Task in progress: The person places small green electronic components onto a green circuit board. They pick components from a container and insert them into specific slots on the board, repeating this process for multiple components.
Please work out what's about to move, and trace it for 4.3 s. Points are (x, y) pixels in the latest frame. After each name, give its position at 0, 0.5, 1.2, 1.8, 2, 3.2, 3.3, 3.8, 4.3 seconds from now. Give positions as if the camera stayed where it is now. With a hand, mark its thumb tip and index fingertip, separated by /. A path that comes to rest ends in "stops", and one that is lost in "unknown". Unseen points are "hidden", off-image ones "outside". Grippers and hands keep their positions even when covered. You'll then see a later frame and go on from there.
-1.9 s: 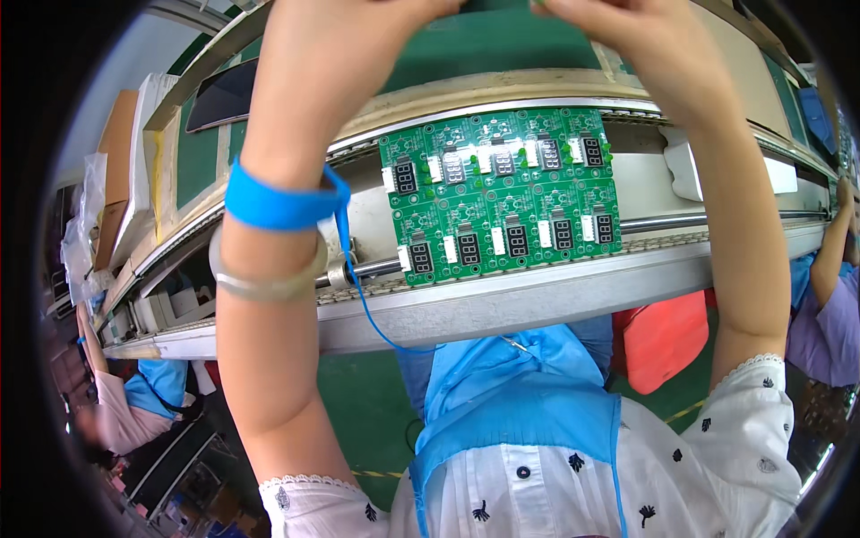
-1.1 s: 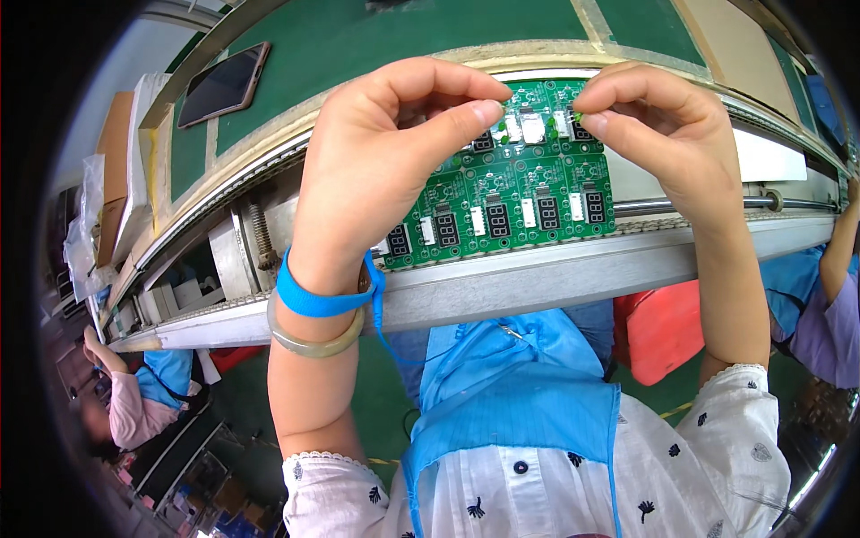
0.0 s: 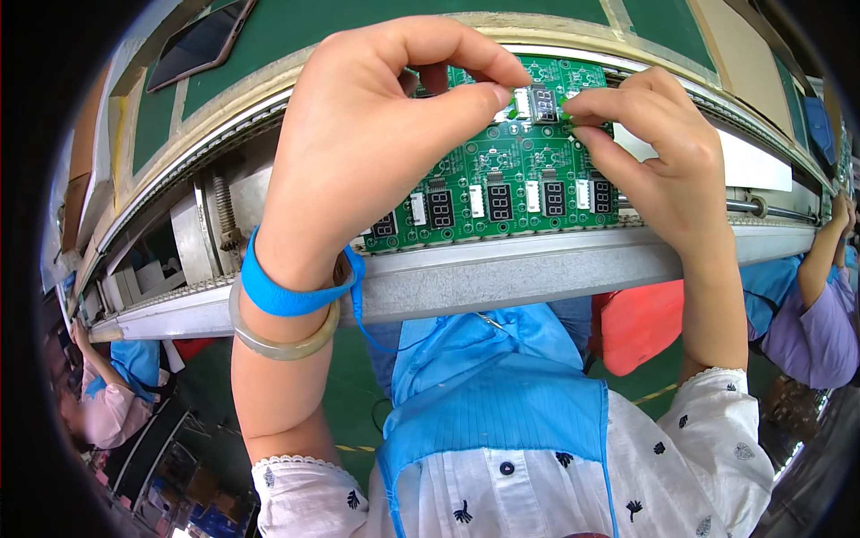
left hand: (484, 98)/(497, 73) (505, 90)/(515, 77) (494, 88)/(511, 72) (501, 95)/(513, 71) (487, 104)/(501, 76) (491, 127)/(516, 117) (491, 128)/(516, 118) (492, 123)/(523, 118) (497, 123)/(530, 114)
right hand: (594, 133)/(574, 103) (600, 131)/(576, 94) (600, 127)/(571, 86) (596, 126)/(567, 77) (601, 121)/(592, 67) (622, 109)/(626, 68) (627, 108)/(631, 66) stops

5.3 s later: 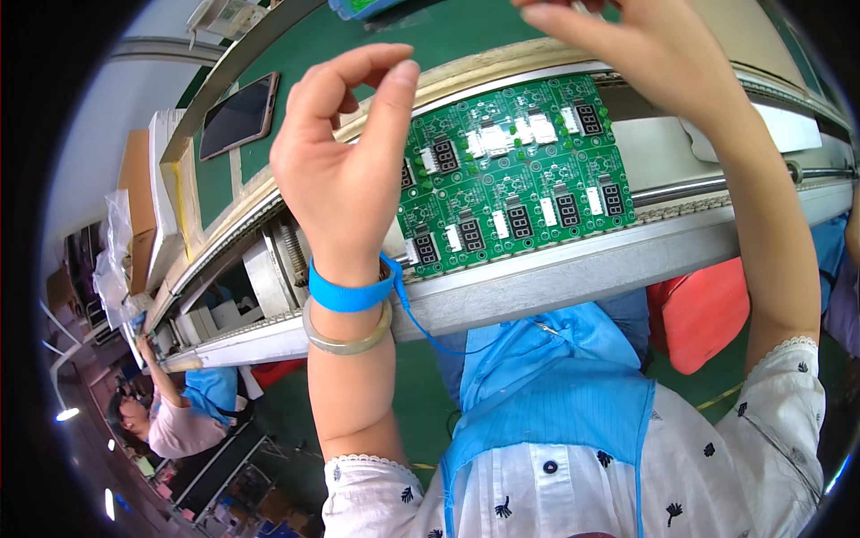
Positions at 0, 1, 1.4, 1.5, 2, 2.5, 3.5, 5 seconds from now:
small green LED component: hidden hidden outside (564, 0) (621, 75) (629, 102) (612, 135) (613, 137)
left hand: (408, 77)/(397, 58) (380, 54)/(369, 41) (396, 60)/(393, 49) (399, 62)/(395, 51) (404, 68)/(401, 55) (407, 70)/(403, 54) (399, 71)/(396, 63) outside
right hand: (539, 12)/(534, 1) outside outside outside (637, 82)/(617, 57) (637, 104)/(622, 90) (626, 134)/(628, 122) outside

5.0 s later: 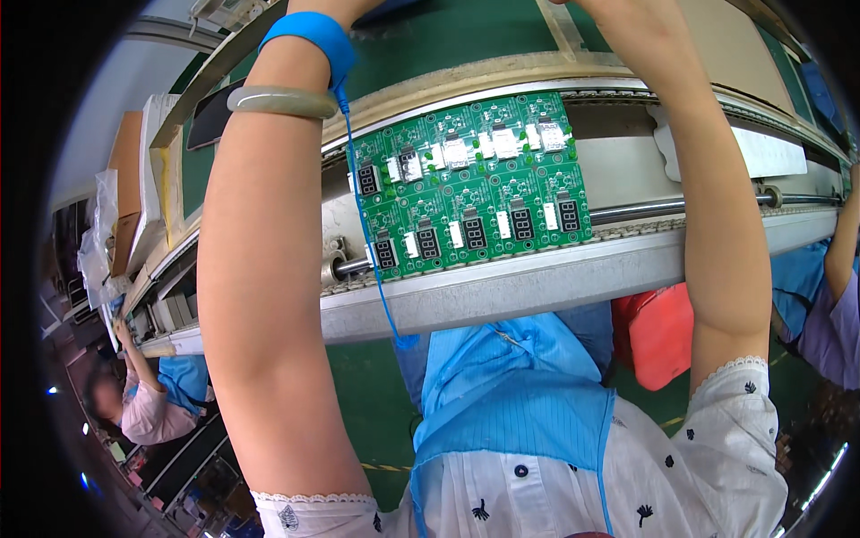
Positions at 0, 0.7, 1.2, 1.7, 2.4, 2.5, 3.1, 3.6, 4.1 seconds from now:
small green LED component: hidden (618, 139) (611, 172) (591, 200) (585, 205) (585, 205) (586, 218) stops
small green LED component: hidden hidden hidden hidden hidden hidden hidden (541, 184) (540, 202)
left hand: outside (510, 141)/(528, 121) (512, 157)/(530, 130) (510, 161)/(523, 134) (496, 149)/(505, 127) (497, 151)/(509, 127) (514, 169)/(519, 142) (523, 190)/(526, 170) (517, 200)/(514, 190)
right hand: outside (626, 140)/(601, 114) (620, 175)/(605, 150) (606, 202)/(599, 191) (602, 206)/(598, 192) (602, 205)/(598, 191) (614, 184)/(614, 167) (620, 171)/(617, 159) (616, 173)/(614, 162)

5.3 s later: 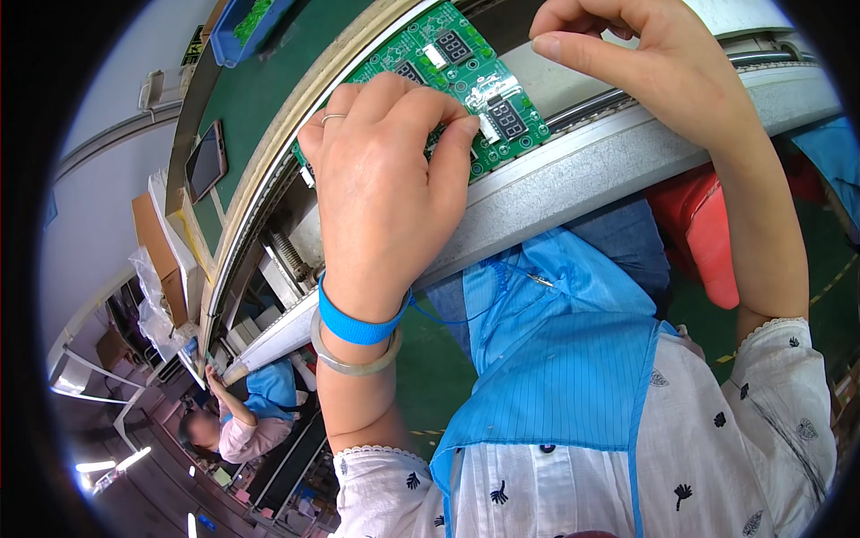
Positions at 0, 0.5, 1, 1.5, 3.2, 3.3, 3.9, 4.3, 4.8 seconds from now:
left hand: (461, 129)/(454, 127) (463, 130)/(452, 128) (463, 126)/(453, 127) (464, 130)/(453, 128) (457, 128)/(449, 127) (456, 128)/(449, 128) (447, 115)/(440, 118) (214, 80)/(213, 75) (260, 26)/(253, 24)

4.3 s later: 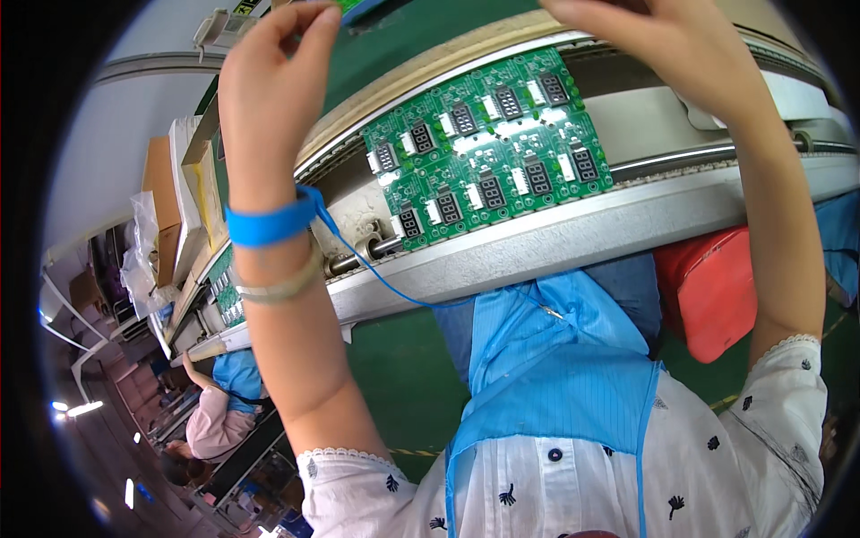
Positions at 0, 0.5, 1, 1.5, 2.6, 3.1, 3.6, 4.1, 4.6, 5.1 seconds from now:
small green LED component: hidden hidden hidden hidden (443, 30) (486, 99) (530, 154) stops
left hand: (319, 22)/(314, 18) outside outside outside (395, 86)/(410, 66) (410, 96)/(418, 74) (416, 93)/(422, 78) stops
right hand: (559, 13)/(554, 9) outside outside outside (447, 29)/(433, 22) (499, 105)/(475, 85) (555, 155)/(529, 145) (547, 160)/(519, 147) stops

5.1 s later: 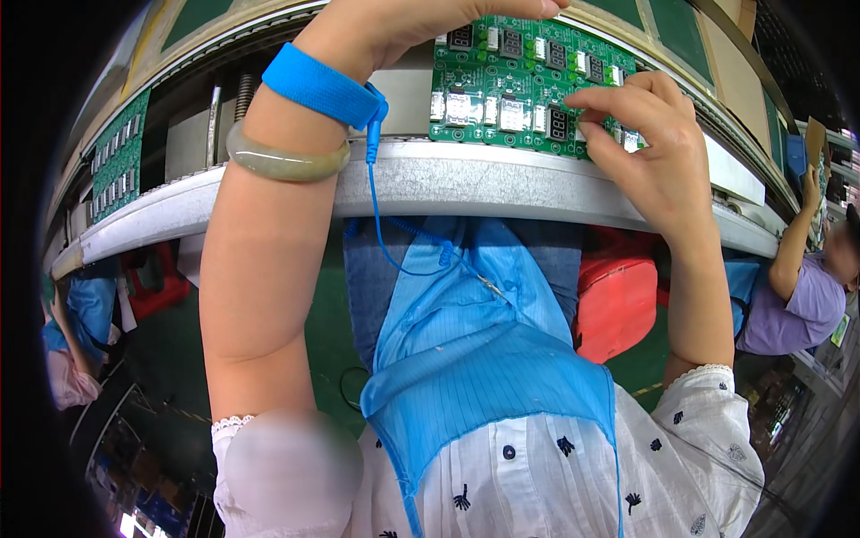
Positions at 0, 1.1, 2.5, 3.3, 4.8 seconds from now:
small green LED component: hidden hidden (543, 10) (515, 105) (515, 91)
left hand: (545, 10)/(546, 5) (554, 10)/(552, 8) (533, 10)/(530, 1) (505, 105)/(504, 96) (505, 94)/(502, 83)
right hand: (592, 125)/(576, 105) (600, 125)/(571, 100) (654, 55)/(651, 44) (658, 54)/(653, 43) (664, 55)/(658, 45)

